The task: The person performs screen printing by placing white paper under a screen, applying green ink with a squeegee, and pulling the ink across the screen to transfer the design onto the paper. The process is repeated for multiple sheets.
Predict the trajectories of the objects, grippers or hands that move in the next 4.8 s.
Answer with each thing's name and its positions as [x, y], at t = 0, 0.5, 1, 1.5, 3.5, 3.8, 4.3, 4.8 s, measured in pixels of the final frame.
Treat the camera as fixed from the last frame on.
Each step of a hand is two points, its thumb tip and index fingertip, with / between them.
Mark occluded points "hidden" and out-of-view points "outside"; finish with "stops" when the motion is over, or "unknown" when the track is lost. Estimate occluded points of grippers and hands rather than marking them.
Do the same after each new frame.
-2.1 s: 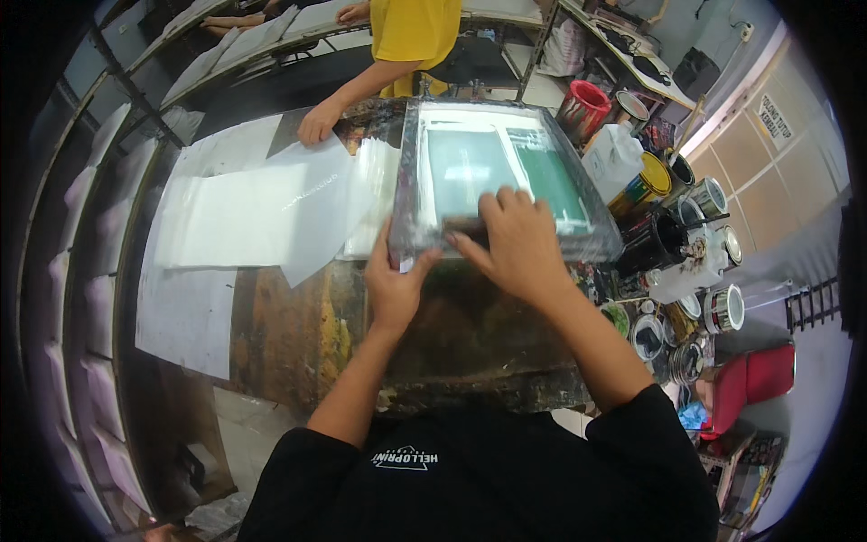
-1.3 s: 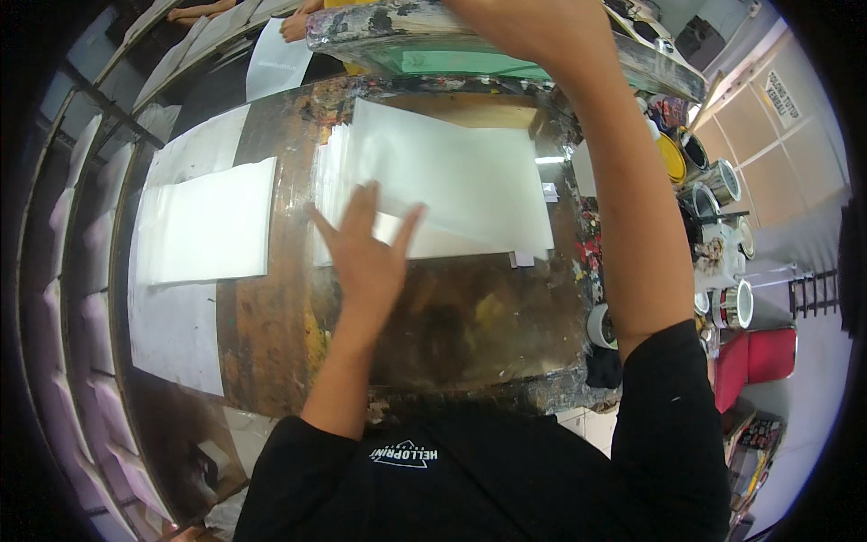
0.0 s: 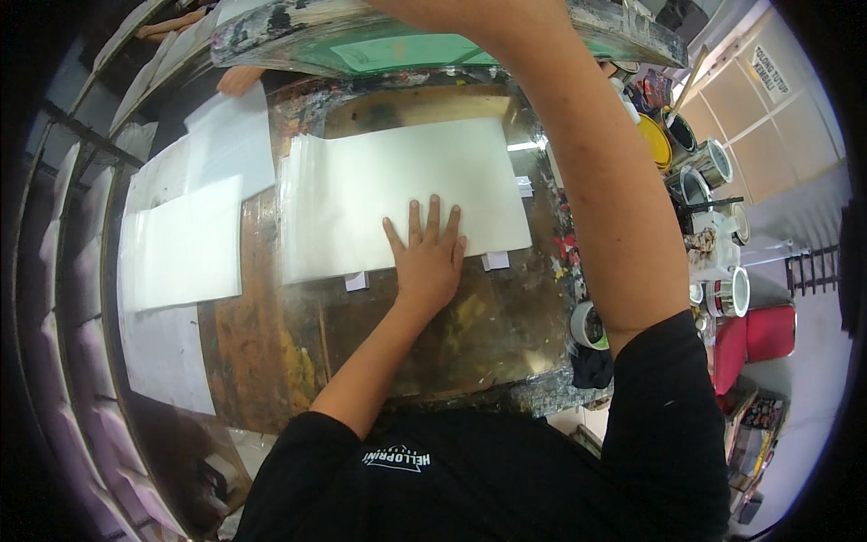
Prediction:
screen printing frame with green mesh: [447, 38] [440, 57] [440, 178] [436, 180] [448, 79] [445, 59] [452, 60] [461, 53]
small wooden squeegee: hidden hidden [430, 269] [400, 111] [379, 17] hidden hidden hidden
translucent white sheet: [406, 196] [406, 196] [406, 196] [406, 196] [293, 212] [281, 214] stops
left hand: [459, 238]/[451, 206] [452, 219]/[409, 176] [407, 302]/[351, 254] [409, 312]/[350, 259] [287, 230]/[256, 210] [455, 243]/[440, 205] [465, 239]/[453, 205] [466, 230]/[456, 198]
right hand: outside [332, 9]/[419, 5] [449, 282]/[438, 259] [411, 118]/[408, 104] [326, 37]/[420, 25] outside/[427, 10] outside outside

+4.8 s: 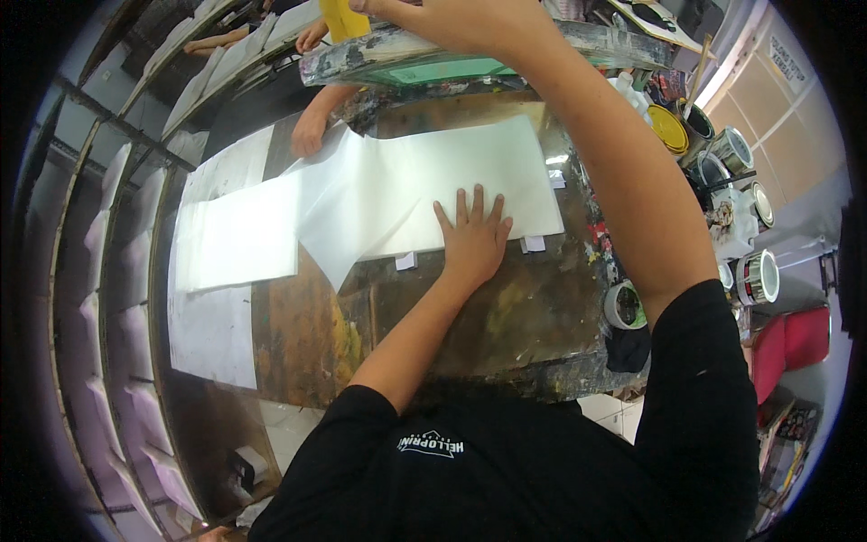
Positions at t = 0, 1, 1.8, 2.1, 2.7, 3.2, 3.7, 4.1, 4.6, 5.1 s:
screen printing frame with green mesh: [481, 60] [469, 154] [477, 171] [478, 169] [453, 120] [446, 67] [486, 102] [485, 174] [474, 174] [479, 168]
small wooden squeegee: hidden [443, 150] [439, 123] [456, 154] [443, 90] [433, 74] [423, 60] [470, 253] [442, 123] [471, 224]
translucent white sheet: [458, 182] [458, 182] [458, 182] [458, 182] [458, 182] [457, 190] [356, 200] [345, 198] stops
left hand: [504, 221]/[495, 194] [443, 217]/[391, 167] [451, 295]/[396, 243] [452, 286]/[396, 238] [401, 214]/[361, 194] [385, 213]/[379, 225] [361, 177]/[297, 149] [450, 285]/[397, 243] [450, 293]/[397, 246] [448, 278]/[397, 237]
right hand: [358, 7]/[443, 15] [444, 154]/[459, 125] [450, 127]/[448, 116] [464, 165]/[462, 148] [403, 106]/[463, 91] [375, 9]/[460, 29] [396, 82]/[463, 61] [483, 262]/[478, 239] [453, 127]/[452, 116] [474, 234]/[482, 208]

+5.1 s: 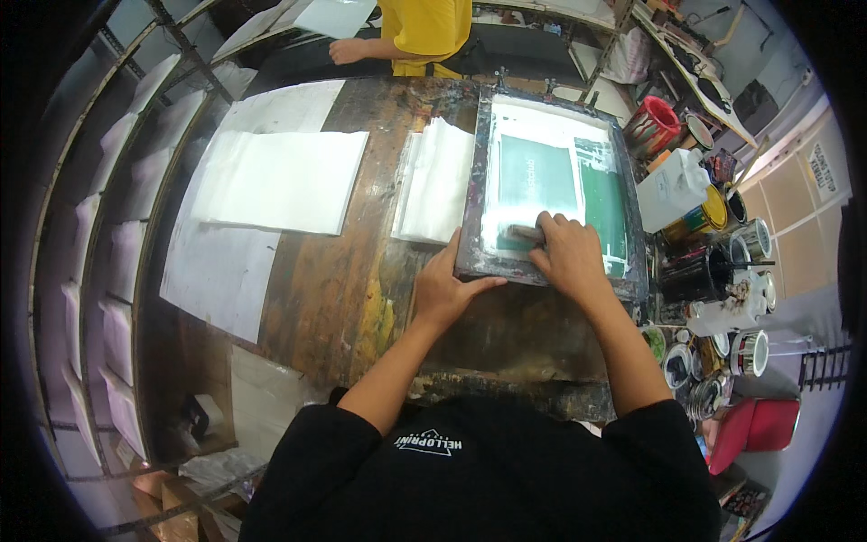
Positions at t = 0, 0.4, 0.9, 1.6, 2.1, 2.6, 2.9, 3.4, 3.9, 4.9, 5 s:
screen printing frame with green mesh: [555, 187] [578, 141] [591, 94] [603, 99] [603, 93] [600, 95] [611, 102] [559, 186] [547, 196] [572, 161] [570, 140]
small wooden squeegee: [531, 236] [577, 115] hidden hidden hidden hidden hidden [536, 225] [523, 177] [563, 164] [572, 124]
translucent white sheet: [438, 183] [438, 183] [528, 197] [400, 161] [400, 161] [400, 161] [400, 161] [400, 161] hidden hidden hidden
left hand: [496, 280]/[458, 226] [485, 208]/[444, 167] [466, 204]/[452, 215] [559, 253]/[548, 216] [552, 240]/[548, 215] [561, 256]/[563, 228] [572, 260]/[573, 230] [511, 265]/[467, 201] [494, 299]/[455, 234] [505, 208]/[455, 160] [472, 211]/[439, 180]
right hand: [532, 246]/[545, 225] [541, 113]/[592, 118] [554, 25]/[605, 68] [550, 22]/[595, 62] outside/[604, 57] outside/[597, 42] outside/[613, 54] [551, 233]/[554, 206] [534, 190]/[534, 174] [538, 167]/[583, 165] [546, 124]/[593, 131]

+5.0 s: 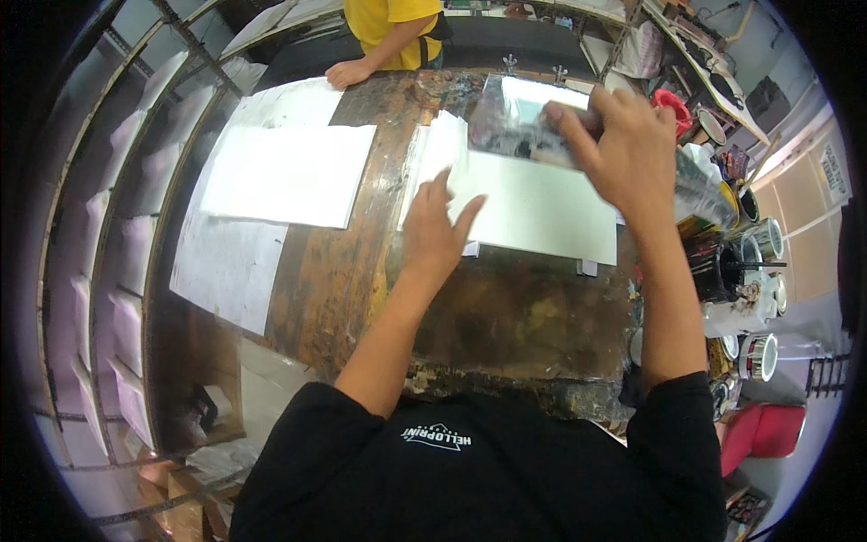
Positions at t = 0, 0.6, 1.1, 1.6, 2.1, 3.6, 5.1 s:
screen printing frame with green mesh: [576, 133] [594, 87] [618, 118] [560, 188] [552, 186] [606, 82] [608, 88]
small wooden squeegee: [577, 117] [578, 86] [579, 63] [531, 258] [530, 125] hidden hidden
translucent white sheet: [522, 203] [535, 188] [428, 160] [394, 138] [394, 138] hidden hidden
translucent white sheet: hidden hidden [442, 185] [442, 185] [442, 185] [504, 174] [380, 79]
left hand: [478, 205]/[445, 174] [461, 185]/[452, 194] [433, 145]/[382, 100] [499, 286]/[462, 228] [501, 287]/[462, 223] [385, 160]/[378, 140] [574, 247]/[567, 214]
right hand: [550, 116]/[600, 124] [560, 19]/[616, 65] [553, 66]/[601, 79] [545, 270]/[544, 249] [542, 135]/[540, 123] [558, 7]/[608, 56] outside/[598, 40]

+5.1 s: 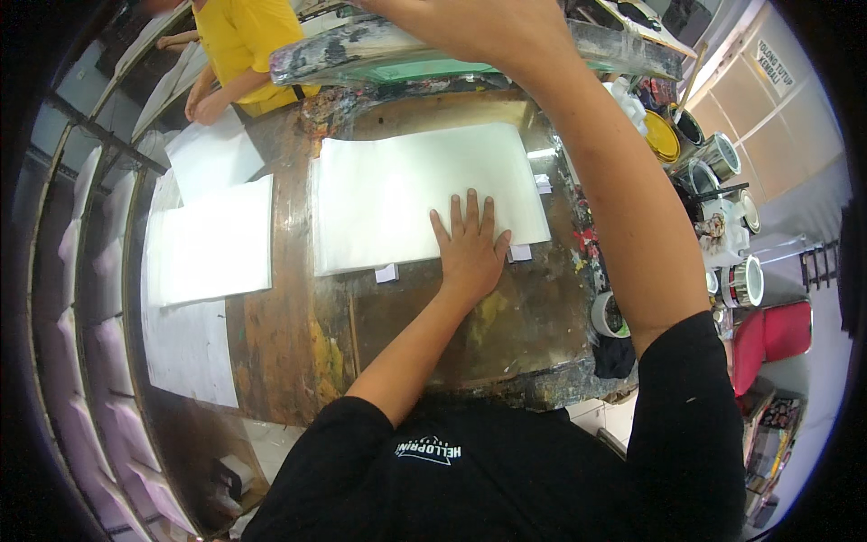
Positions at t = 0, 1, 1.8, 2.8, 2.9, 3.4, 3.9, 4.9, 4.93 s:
screen printing frame with green mesh: [467, 57] [474, 51] [462, 68] [470, 171] [466, 174] [459, 175] [457, 168] [467, 63] [466, 72]
small wooden squeegee: hidden hidden hidden [456, 256] [447, 251] [429, 113] [452, 229] [428, 13] [429, 23]
translucent white sheet: [427, 192] [427, 192] [427, 192] [427, 192] [427, 192] [427, 192] [427, 192] [419, 176] [411, 177]
left hand: [505, 231]/[489, 198] [492, 241]/[488, 211] [511, 238]/[497, 201] [435, 292]/[383, 244] [435, 296]/[384, 248] [436, 298]/[379, 247] [430, 260]/[369, 218] [391, 197]/[347, 175] [371, 197]/[333, 177]
right hand: outside/[446, 6] outside outside [476, 266]/[466, 246] [471, 257]/[461, 237] [443, 121]/[441, 109] [451, 233]/[479, 206] [383, 12]/[472, 30] [385, 18]/[473, 36]

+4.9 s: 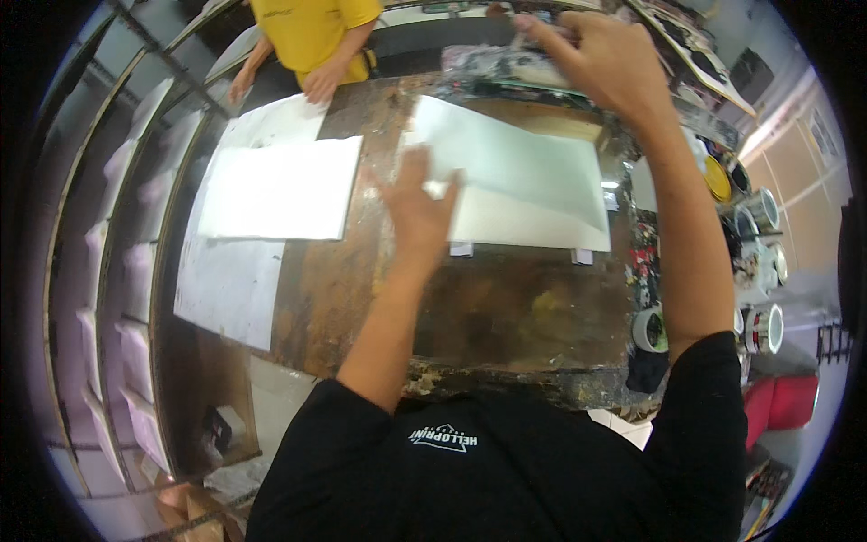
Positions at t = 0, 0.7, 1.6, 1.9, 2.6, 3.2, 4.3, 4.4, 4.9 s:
screen printing frame with green mesh: [576, 81] [577, 71] [548, 172] [539, 177] [538, 171] [556, 122] [592, 80] [581, 69] [575, 71]
small wooden squeegee: [553, 34] hidden [528, 226] [518, 232] [527, 155] [557, 112] [562, 20] hidden hidden
translucent white sheet: [501, 163] [255, 88] [255, 88] [255, 88] hidden hidden hidden hidden hidden
translucent white sheet: hidden [426, 178] [426, 178] [426, 178] [426, 178] [426, 178] [412, 129] stops
left hand: [457, 174]/[423, 149] [557, 242]/[559, 213] [497, 271]/[450, 220] [492, 285]/[451, 232] [501, 276]/[454, 220] [494, 195]/[436, 150] [413, 178]/[390, 151] [518, 218]/[509, 182] [551, 233]/[547, 205]
right hand: [523, 21]/[581, 54] outside/[581, 33] [544, 244]/[543, 219] [531, 245]/[530, 226] [535, 166]/[534, 149] [524, 114]/[573, 111] [516, 7]/[576, 44] outside/[575, 41] outside/[578, 28]

